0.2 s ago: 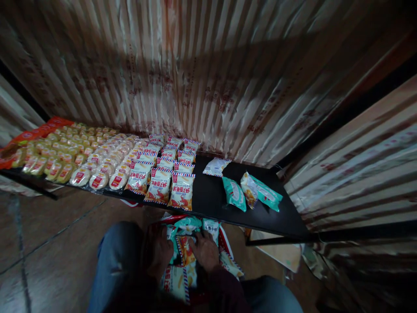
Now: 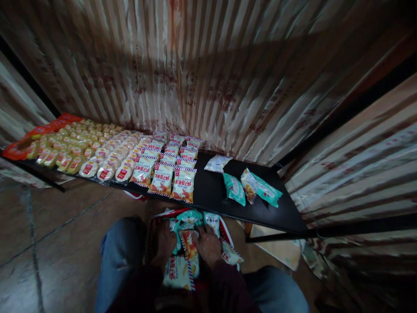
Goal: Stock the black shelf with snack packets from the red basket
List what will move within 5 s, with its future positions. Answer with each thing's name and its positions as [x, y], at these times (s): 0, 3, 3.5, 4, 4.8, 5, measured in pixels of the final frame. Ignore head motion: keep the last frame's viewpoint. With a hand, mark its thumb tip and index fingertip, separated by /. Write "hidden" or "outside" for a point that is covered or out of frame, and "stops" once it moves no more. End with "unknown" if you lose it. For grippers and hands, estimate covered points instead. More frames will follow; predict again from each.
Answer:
cream shrimp snack packet with striped edges: [190, 245] [190, 245] [190, 245] [190, 245] [205, 244] [204, 245]
left hand: [168, 232]/[171, 223] [178, 225]/[185, 219] [185, 232]/[190, 226] [208, 220]/[218, 215] [199, 254]/[203, 233] [199, 252]/[204, 232]
right hand: [193, 233]/[196, 229] [222, 242]/[228, 243] [223, 241]/[230, 237] [232, 215]/[243, 204] [207, 245]/[204, 232] [208, 241]/[208, 229]

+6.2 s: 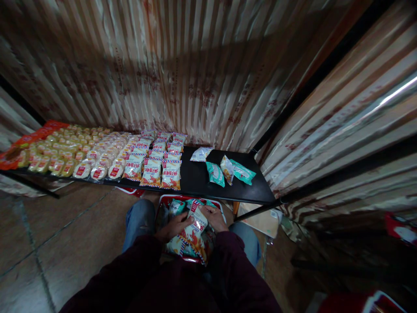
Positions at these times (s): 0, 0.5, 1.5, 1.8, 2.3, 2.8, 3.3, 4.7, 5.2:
cream shrimp snack packet with striped edges: [195, 223] [189, 214] [190, 207] [189, 204] [196, 202] [199, 201] [199, 205] [193, 208] [194, 207]
left hand: [193, 219]/[196, 220] [188, 209]/[189, 212] [187, 202]/[188, 208] [188, 197]/[190, 203] [190, 197]/[185, 193] [192, 198]/[193, 198] [193, 197]/[196, 198] unknown
right hand: [199, 206]/[197, 212] [199, 204]/[196, 202] [200, 203]/[193, 205] [196, 210]/[194, 204] [203, 210]/[202, 204] [200, 213]/[204, 201] [198, 216]/[202, 202] [200, 219]/[201, 206] [204, 218]/[202, 207]

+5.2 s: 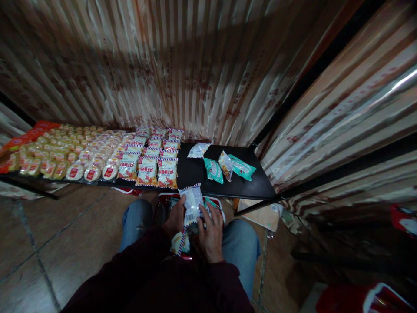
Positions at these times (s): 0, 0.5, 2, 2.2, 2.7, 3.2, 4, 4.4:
cream shrimp snack packet with striped edges: [192, 205] [192, 204] [201, 198] [199, 195] [199, 187] [197, 177] [193, 163] [191, 156]
right hand: [201, 218]/[199, 206] [198, 220]/[197, 204] [206, 210]/[209, 197] [202, 203]/[206, 193] [202, 191]/[203, 186] [200, 180]/[200, 176] [195, 167]/[197, 163] [194, 160]/[196, 155]

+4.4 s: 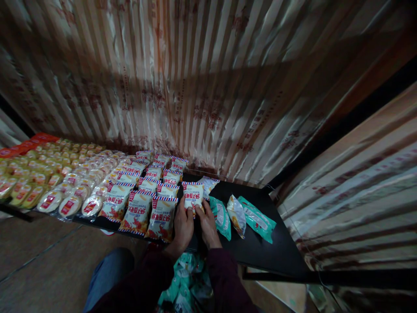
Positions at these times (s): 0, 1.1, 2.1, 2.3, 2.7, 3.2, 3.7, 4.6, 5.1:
cream shrimp snack packet with striped edges: [193, 197] [199, 187] [195, 177] [195, 175] stops
teal snack packet: [221, 217] [226, 217] [225, 211] [224, 210] [225, 209] [225, 210] [224, 209] [224, 214] [232, 224]
white and yellow snack packet: [237, 216] [248, 222] [248, 226] [249, 226] [250, 229] [251, 232] stops
left hand: [188, 207]/[185, 196] [196, 197]/[193, 186] [193, 188]/[190, 179] [193, 188]/[190, 180] [192, 188]/[191, 181] [192, 187]/[192, 180] [192, 185]/[192, 180] [195, 198]/[201, 197] [202, 221]/[206, 216]
right hand: [196, 204]/[199, 195] [202, 194]/[206, 186] [200, 182]/[202, 181] [199, 180]/[199, 177] [198, 178]/[198, 176] [197, 178]/[198, 174] [196, 178]/[193, 173] [203, 189]/[203, 184] [210, 212]/[207, 205]

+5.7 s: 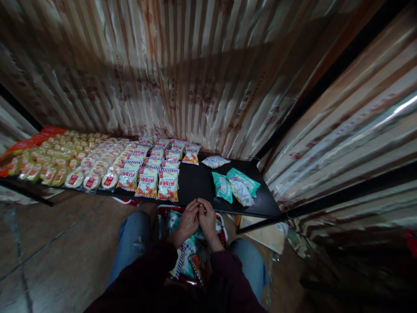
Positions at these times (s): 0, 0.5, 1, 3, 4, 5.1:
cream shrimp snack packet with striped edges: [177, 263] [177, 263] [173, 267] [188, 249] [188, 236] [185, 240]
left hand: [197, 214]/[204, 206] [177, 255]/[181, 245] [173, 280]/[178, 252] [177, 242]/[174, 244] [178, 244]/[177, 227] [183, 238]/[190, 236]
right hand: [202, 206]/[196, 201] [182, 245]/[176, 242] [180, 250]/[175, 246] [200, 234]/[200, 231] [192, 246]/[192, 230] [190, 247]/[192, 235]

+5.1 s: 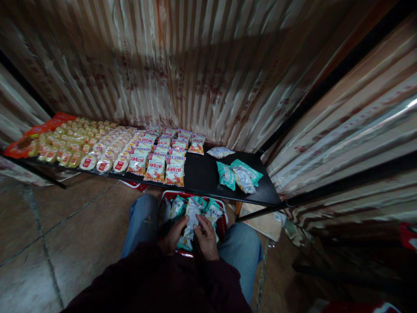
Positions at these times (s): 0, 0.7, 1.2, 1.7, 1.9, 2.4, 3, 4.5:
cream shrimp snack packet with striped edges: [192, 219] [188, 220] [190, 220] [191, 219] [191, 219] [191, 222] [193, 219] [202, 219]
left hand: [189, 218]/[195, 217] [186, 219]/[188, 218] [186, 219]/[185, 215] [188, 221]/[188, 216] [187, 221]/[187, 217] [189, 222]/[189, 219] [191, 220]/[191, 217] [197, 225]/[199, 217]
right hand: [195, 225]/[197, 216] [198, 225]/[200, 217] [200, 225]/[201, 218] [201, 225]/[200, 219] [201, 225]/[200, 219] [202, 226]/[202, 220] [201, 224]/[201, 218] [198, 234]/[203, 224]

